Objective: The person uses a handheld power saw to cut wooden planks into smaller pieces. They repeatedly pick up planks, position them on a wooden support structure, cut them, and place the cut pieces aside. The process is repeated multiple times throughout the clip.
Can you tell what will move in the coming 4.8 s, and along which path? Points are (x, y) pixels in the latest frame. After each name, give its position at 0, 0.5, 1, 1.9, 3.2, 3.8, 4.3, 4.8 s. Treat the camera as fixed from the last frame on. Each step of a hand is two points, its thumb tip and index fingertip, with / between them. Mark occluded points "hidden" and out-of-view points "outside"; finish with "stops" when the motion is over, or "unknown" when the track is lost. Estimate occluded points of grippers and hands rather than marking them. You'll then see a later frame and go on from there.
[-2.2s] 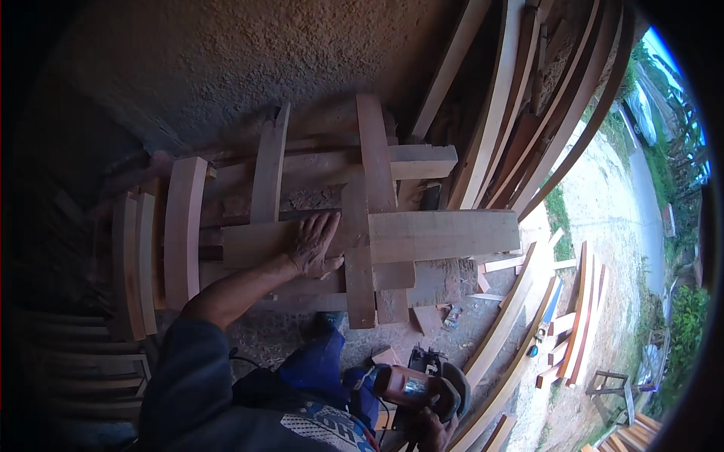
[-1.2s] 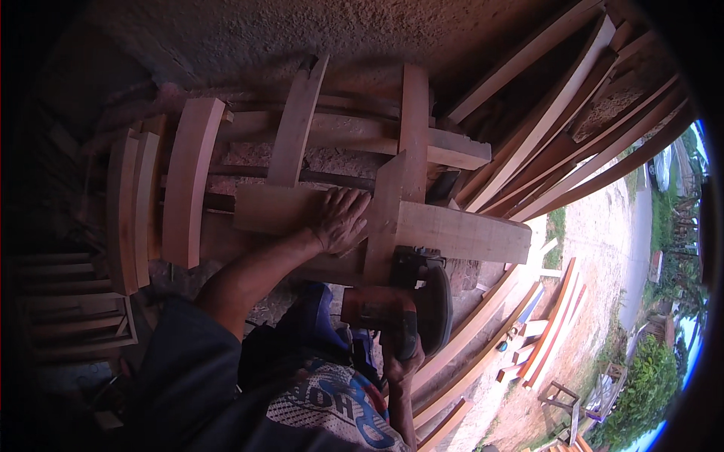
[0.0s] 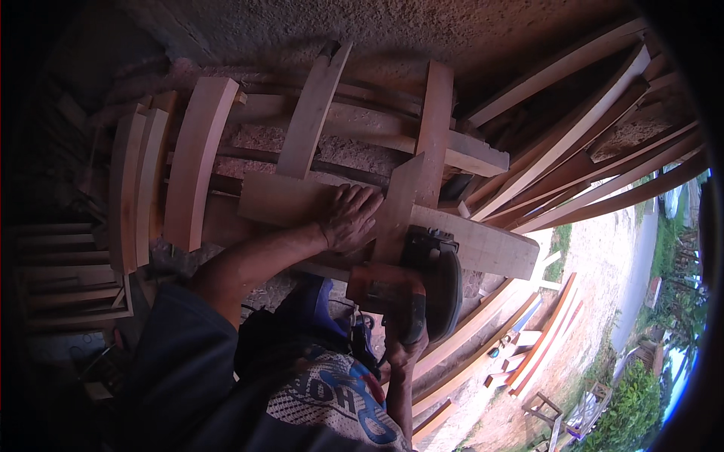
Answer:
handheld circular saw: (414, 282) (418, 267) (423, 255) (431, 222) (432, 377) (432, 326) (421, 323) (419, 320)
wide pale wooden plank: (342, 210) (341, 209) (338, 210) (337, 209) (335, 192) (301, 156) (258, 204) (309, 185)
wooden square guide with diagonal brace: (395, 219) (397, 216) (397, 219) (394, 220) (424, 243) stops
left hand: (371, 224)/(379, 197) (370, 223)/(379, 198) (369, 223)/(377, 192) (365, 226)/(370, 197) (340, 193)/(350, 169) (315, 172)/(318, 148) (315, 174)/(316, 150) (332, 188)/(332, 163)
right hand: (389, 322)/(401, 315) (396, 304)/(407, 301) (399, 291)/(412, 285) (411, 258)/(420, 250) (418, 370)/(433, 364) (401, 329)/(405, 322) (392, 323)/(391, 321) (375, 320)/(380, 313)

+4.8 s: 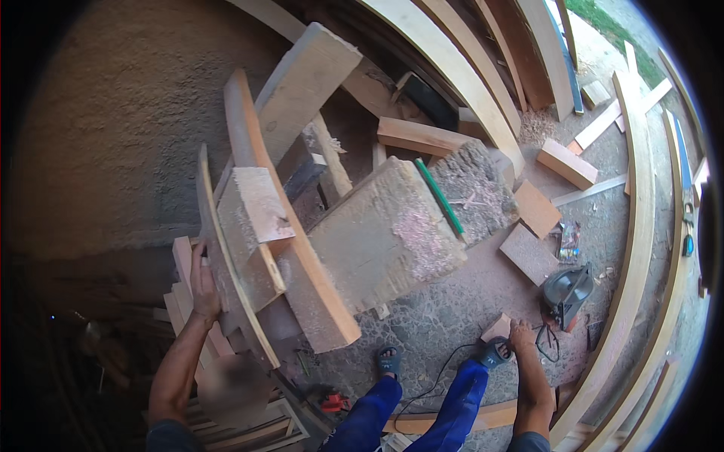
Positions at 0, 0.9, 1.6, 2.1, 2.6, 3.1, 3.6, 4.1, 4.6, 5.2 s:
wide pale wooden plank: (230, 266) (263, 252) (173, 326) (198, 302) stops
wooden square guide with diagonal brace: (258, 226) (290, 324) (224, 275) (170, 292) (163, 333) (172, 324) stops
left hand: (204, 260)/(208, 239) (285, 297)/(270, 230) (189, 336)/(169, 321) (215, 314)/(199, 304) (177, 361)/(175, 356) (192, 357)/(184, 346) (216, 347)/(210, 320) (351, 447)/(384, 448) (353, 433)/(380, 432) (295, 403)/(314, 401)
right hand: (510, 334)/(513, 321) (352, 391)/(378, 372) (295, 367)/(315, 339) (217, 333)/(229, 336) (177, 330)/(191, 331) (220, 328)/(230, 308) (443, 449)/(447, 444) (370, 438)/(372, 432) (322, 410)/(325, 407) (371, 433)/(373, 426)

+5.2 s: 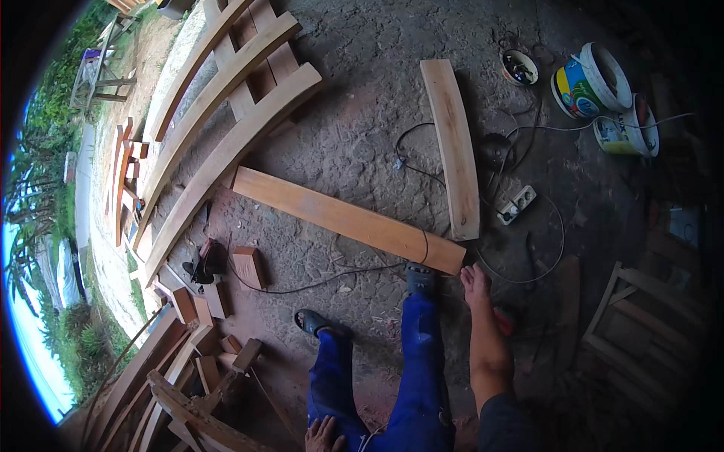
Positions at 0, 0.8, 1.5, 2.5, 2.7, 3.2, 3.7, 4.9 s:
wooden plank with dark grain streak: (456, 147) (460, 150) (458, 141) (389, 159) (287, 309) (131, 337) (203, 426) outside
left hand: (343, 438)/(332, 420) (349, 439)/(336, 421) (361, 437)/(345, 417) (299, 390)/(276, 365) (274, 397)/(235, 369) outside/(156, 447) outside outside
right hand: (475, 262)/(471, 263) (476, 222)/(475, 228) (487, 222)/(483, 220) (337, 240)/(295, 150) outside/(140, 419) unknown

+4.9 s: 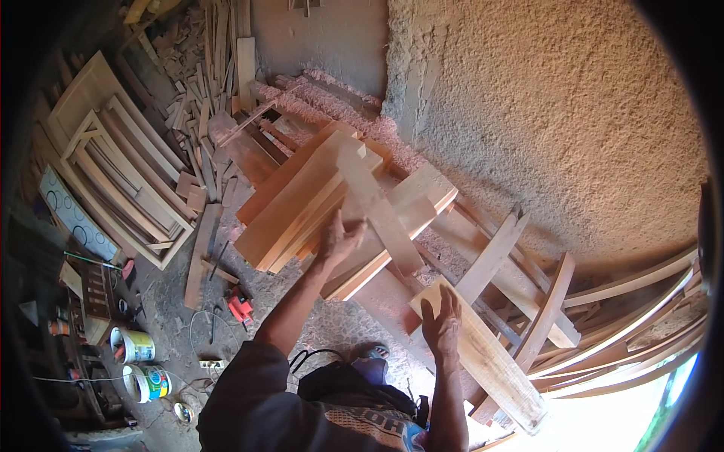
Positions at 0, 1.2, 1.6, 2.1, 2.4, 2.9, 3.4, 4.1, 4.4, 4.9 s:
wooden square guide with diagonal brace: (379, 212) (506, 447) (540, 422) (563, 388) (563, 393) outside (505, 447) (420, 214) (380, 206) (423, 234)
wooden plank with dark grain streak: (477, 354) (463, 322) (455, 333) (461, 325) (452, 308) (450, 313) (467, 326) (468, 338) stops
left hand: (367, 229)/(347, 212) (444, 336)/(489, 322) (449, 293)/(452, 265) (428, 272)/(420, 261) (427, 269)/(416, 258) (426, 268)/(418, 261) (492, 365)/(501, 343) (387, 254)/(383, 246) (351, 234)/(348, 227) (449, 318)/(467, 285)
right hand: (425, 304)/(444, 286) (467, 449)/outside (507, 425)/(514, 433) (526, 390)/(535, 403) (528, 397)/(533, 408) (441, 450)/outside outside (471, 390)/(497, 377) (468, 404)/(487, 397) (512, 419)/(512, 416)

